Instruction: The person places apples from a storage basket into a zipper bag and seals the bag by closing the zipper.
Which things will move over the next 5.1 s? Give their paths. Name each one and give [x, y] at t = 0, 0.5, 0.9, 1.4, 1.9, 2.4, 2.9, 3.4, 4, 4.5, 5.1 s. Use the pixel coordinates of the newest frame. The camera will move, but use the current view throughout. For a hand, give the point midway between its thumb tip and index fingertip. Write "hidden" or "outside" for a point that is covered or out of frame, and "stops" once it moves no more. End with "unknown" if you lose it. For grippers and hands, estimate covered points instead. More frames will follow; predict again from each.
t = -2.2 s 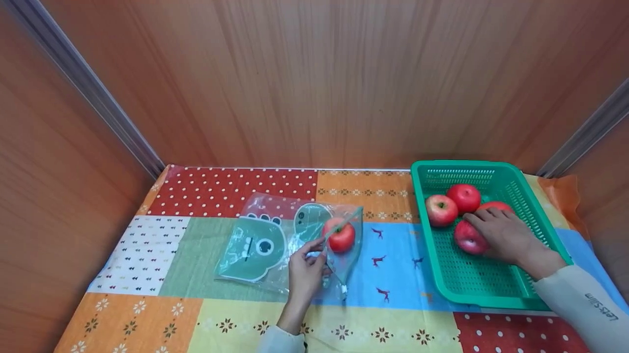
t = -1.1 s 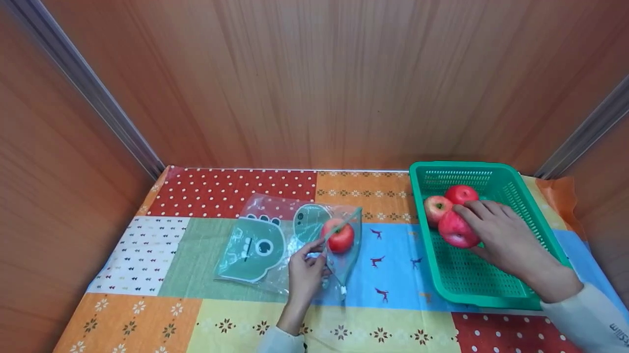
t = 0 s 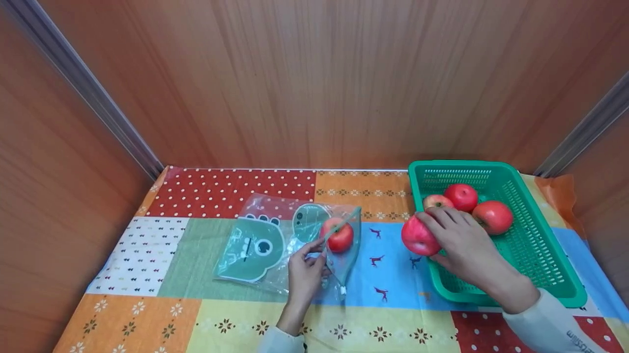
red apple: [337, 235] [337, 235] [337, 235] [337, 235] [337, 235] [337, 235] [337, 235] [337, 235] [333, 234] [329, 232] [324, 231]
pinkish-red apple: [422, 235] [407, 242] [400, 246] [387, 251] [375, 255] [371, 251] [366, 248] [365, 245] [362, 245] [356, 246] [350, 246]
right hand: [420, 240] [405, 248] [397, 251] [385, 256] [372, 257] [369, 253] [365, 248] [364, 247] [359, 246] [353, 248] [348, 246]

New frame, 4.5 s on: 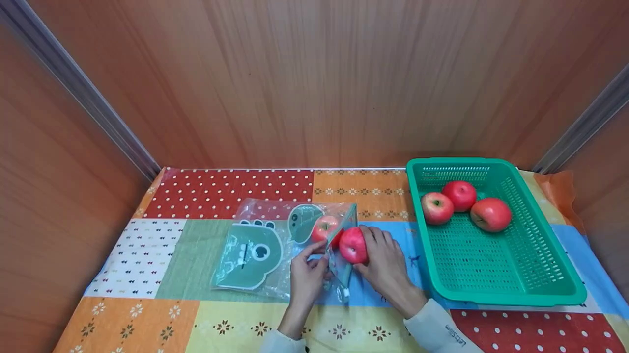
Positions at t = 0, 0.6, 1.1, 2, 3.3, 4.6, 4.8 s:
pinkish-red apple: [355, 245] [349, 245] [345, 246] [337, 245] [327, 244] stops
right hand: [352, 247] [346, 245] [342, 247] [338, 245] [335, 249] [379, 248] [389, 246]

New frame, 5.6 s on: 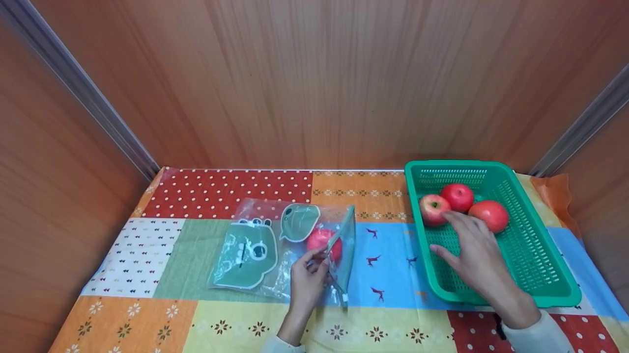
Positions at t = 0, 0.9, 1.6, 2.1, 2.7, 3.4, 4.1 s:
right hand: [433, 232] [445, 215] [441, 212] [435, 212] [430, 210] [427, 213] [426, 215]

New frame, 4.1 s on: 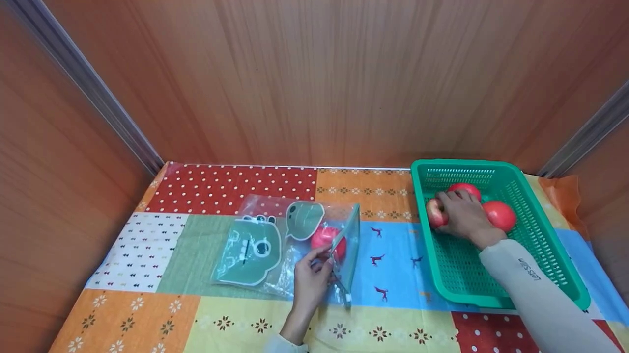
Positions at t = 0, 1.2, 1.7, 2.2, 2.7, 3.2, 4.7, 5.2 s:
red apple with yellow top: [441, 212] [448, 213] [436, 214] [418, 222] [402, 232] [389, 238] [366, 245] [361, 243]
right hand: [432, 214] [442, 217] [430, 219] [413, 225] [394, 236] [381, 241] [357, 245] [351, 243]

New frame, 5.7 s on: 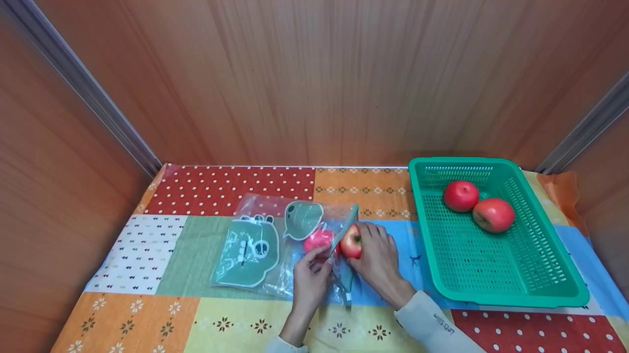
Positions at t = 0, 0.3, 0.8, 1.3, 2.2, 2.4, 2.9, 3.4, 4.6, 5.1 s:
pinkish-red apple: [320, 244] [318, 246] [314, 246] [313, 247] [309, 250] stops
red apple with yellow top: [353, 241] [350, 241] [346, 238] [346, 240] [339, 233] stops
right hand: [347, 240] [345, 239] [340, 237] [341, 239] [338, 232] [338, 232] [358, 245] [408, 240] [492, 219] [488, 216]

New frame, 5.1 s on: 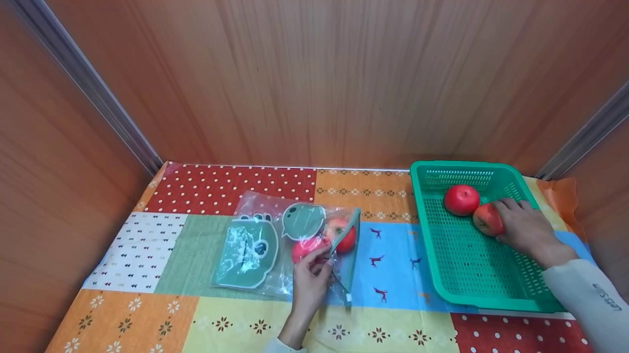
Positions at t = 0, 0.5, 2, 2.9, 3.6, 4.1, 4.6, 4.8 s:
large orange-red apple: [491, 220] [491, 221] [484, 226] [468, 235] [459, 247] [457, 252] [460, 257] [463, 254]
right hand: [489, 220] [486, 219] [479, 226] [462, 237] [453, 248] [452, 254] [453, 259] [456, 254]

